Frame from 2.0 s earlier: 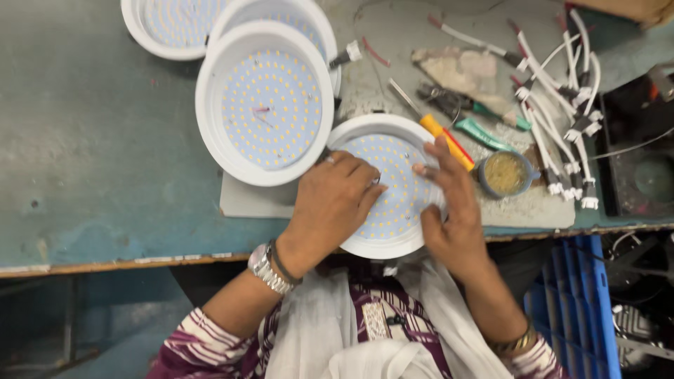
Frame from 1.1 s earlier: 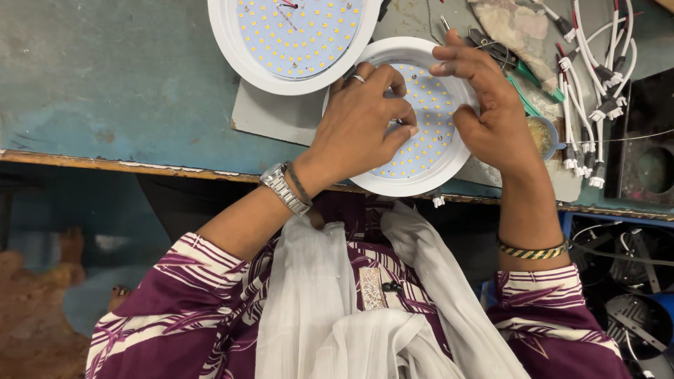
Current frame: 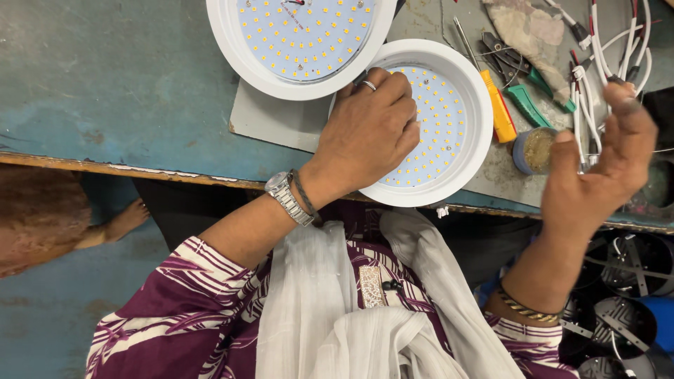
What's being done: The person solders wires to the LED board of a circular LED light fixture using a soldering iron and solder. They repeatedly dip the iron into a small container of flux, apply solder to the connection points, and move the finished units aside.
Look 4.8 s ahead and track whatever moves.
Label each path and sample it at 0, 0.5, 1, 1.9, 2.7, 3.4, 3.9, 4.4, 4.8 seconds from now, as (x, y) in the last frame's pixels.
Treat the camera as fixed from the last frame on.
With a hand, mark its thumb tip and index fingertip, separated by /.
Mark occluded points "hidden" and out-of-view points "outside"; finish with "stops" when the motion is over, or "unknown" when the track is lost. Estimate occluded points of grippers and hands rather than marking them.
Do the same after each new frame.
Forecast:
small blue flux container: (536, 152) (536, 152) (559, 161) (440, 135) (565, 132) (537, 143) stops
left hand: (415, 124)/(404, 121) (403, 144)/(405, 135) (400, 139)/(398, 133) (405, 132)/(400, 128) (403, 126)/(397, 128) (399, 126)/(397, 122) stops
right hand: (557, 128)/(611, 95) (507, 176)/(610, 124) (516, 183)/(669, 141) (436, 168)/(511, 79) (530, 156)/outside outside outside outside outside

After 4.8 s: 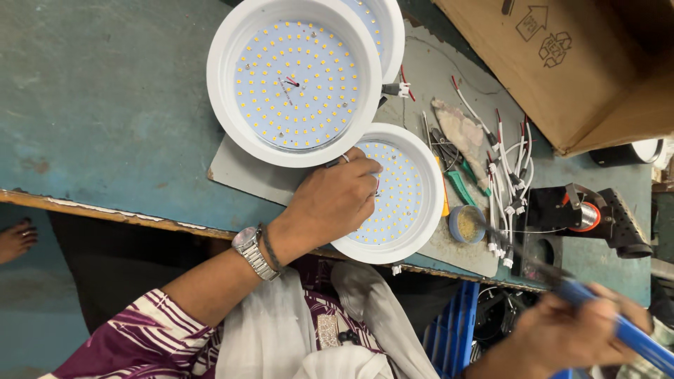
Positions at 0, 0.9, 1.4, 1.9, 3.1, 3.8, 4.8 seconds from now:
round white LED fixture: (379, 193) (376, 190) (374, 190) (374, 190) (371, 197) (368, 198) (380, 207)
blue soldering iron: (574, 294) (500, 238) (484, 233) (501, 241) (524, 217) (520, 233) (595, 301)
left hand: (367, 197)/(366, 191) (365, 196)/(362, 195) (368, 197)/(363, 196) (367, 198)/(362, 195) (347, 208)/(341, 205) (345, 207)/(339, 202) (439, 160)/(436, 159)
right hand: (608, 301)/(617, 302) (514, 232)/(515, 238) (497, 226)/(502, 232) (519, 235)/(522, 243) (545, 209)/(547, 212) (536, 230)/(538, 238) (624, 313)/(625, 317)

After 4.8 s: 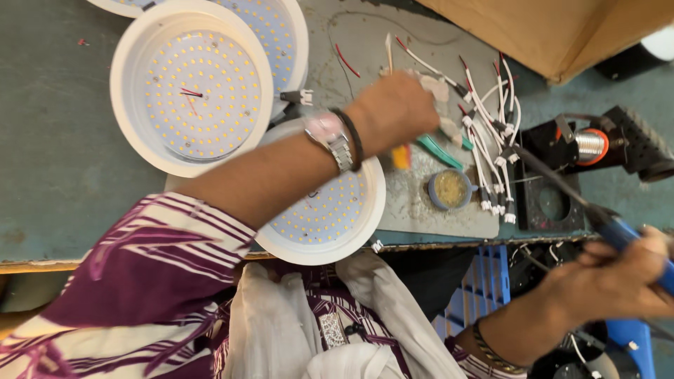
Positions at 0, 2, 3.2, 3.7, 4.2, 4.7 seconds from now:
blue soldering iron: (616, 232) (464, 185) (484, 187) (497, 179) (495, 171) (558, 193)
yellow-handled screwdriver: (398, 132) (321, 89) stops
left hand: (408, 125)/(404, 125) (143, 218)/(109, 197) (293, 233)/(295, 218) (296, 231)/(296, 221) (296, 228)/(297, 218) (300, 204)/(303, 187)
right hand: (649, 238)/(653, 242) (469, 174)/(474, 180) (497, 172)/(496, 177) (518, 164)/(515, 169) (516, 157)/(516, 162) (594, 198)/(572, 190)

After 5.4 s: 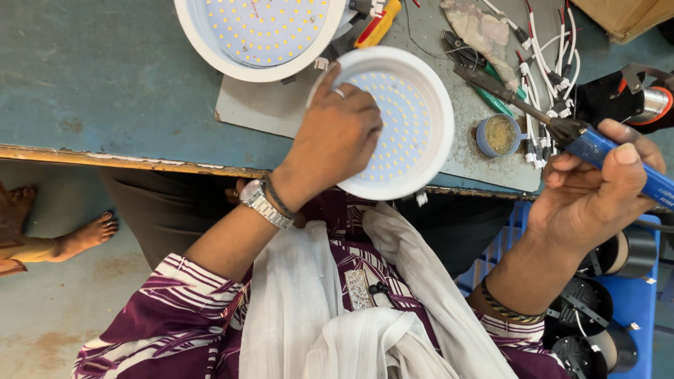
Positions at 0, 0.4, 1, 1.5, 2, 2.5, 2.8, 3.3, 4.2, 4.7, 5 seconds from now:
round white LED fixture: (379, 123) (385, 137) (388, 137) (387, 137) (384, 126) (391, 137) (396, 133) (383, 135) (386, 130) stops
blue soldering iron: (591, 145) (566, 176) (500, 163) (514, 163) (538, 127) (489, 119) (466, 129) (450, 148) (466, 150) (449, 138) (443, 121)
left hand: (374, 132)/(372, 132) (373, 143)/(373, 138) (380, 144)/(377, 136) (380, 143)/(378, 135) (356, 196)/(356, 158) (350, 106)/(368, 69) (379, 93)/(409, 74) (373, 159)/(378, 139) (381, 146)/(379, 143) stops
right hand: (627, 158)/(604, 150) (597, 173)/(606, 169) (520, 156)/(520, 158) (540, 157)/(546, 156) (548, 154)/(559, 123) (442, 156)/(484, 127) (440, 169)/(459, 140) (425, 177)/(443, 155) (424, 187)/(459, 158) (415, 179)/(440, 141) (415, 169)/(435, 126)

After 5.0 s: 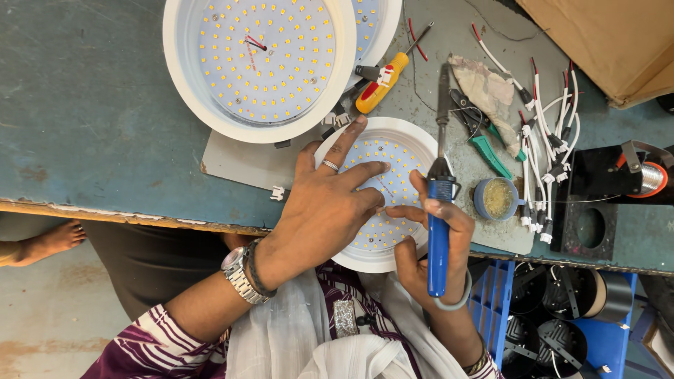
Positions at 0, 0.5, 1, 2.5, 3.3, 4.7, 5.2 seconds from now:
round white LED fixture: (384, 195) (380, 196) (395, 182) (405, 194) (403, 192) stops
small blue flux container: (496, 199) (496, 199) (496, 199) (427, 215) (423, 214) (494, 200) (494, 200)
blue soldering iron: (440, 193) (528, 205) (564, 207) (500, 193) (497, 192) (541, 259) (517, 251)
left hand: (373, 213)/(374, 207) (371, 211)/(374, 208) (389, 187)/(384, 187) (395, 201)/(393, 196) (394, 202)/(393, 195) (387, 196)/(380, 195) (388, 196)/(382, 195)
right hand: (407, 234)/(432, 202) (460, 228)/(516, 216) (474, 207)/(546, 205) (427, 238)/(485, 211) (424, 238)/(484, 210) (569, 270)/(586, 259) (535, 245)/(528, 245)

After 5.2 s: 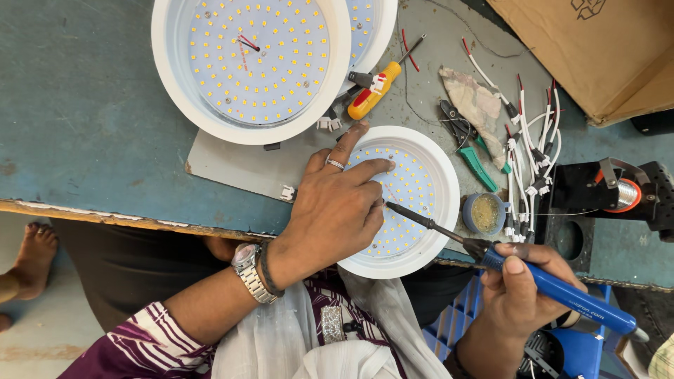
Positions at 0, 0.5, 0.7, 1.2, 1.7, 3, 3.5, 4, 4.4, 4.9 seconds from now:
round white LED fixture: (386, 202) (387, 202) (386, 202) (388, 202) (387, 202) (164, 206) outside hidden hidden hidden
round white LED fixture: (252, 47) (252, 47) (252, 47) (252, 47) (252, 47) (252, 47) (252, 47) (252, 47) (260, 50) (324, 213)
blue soldering iron: (499, 261) (507, 264) (509, 263) (496, 258) (508, 262) hidden hidden hidden (481, 209) (473, 224)
left hand: (375, 203)/(369, 202) (375, 205)/(370, 203) (375, 205)/(370, 203) (379, 207)/(371, 201) (378, 207)/(372, 200) (31, 170)/(17, 118) outside (164, 0)/outside (286, 138)/(290, 96) (279, 279)/(289, 270)
right hand: (517, 256)/(510, 256) (528, 259)/(528, 257) (532, 255)/(526, 254) (508, 250)/(507, 247) (525, 253)/(520, 253) unknown

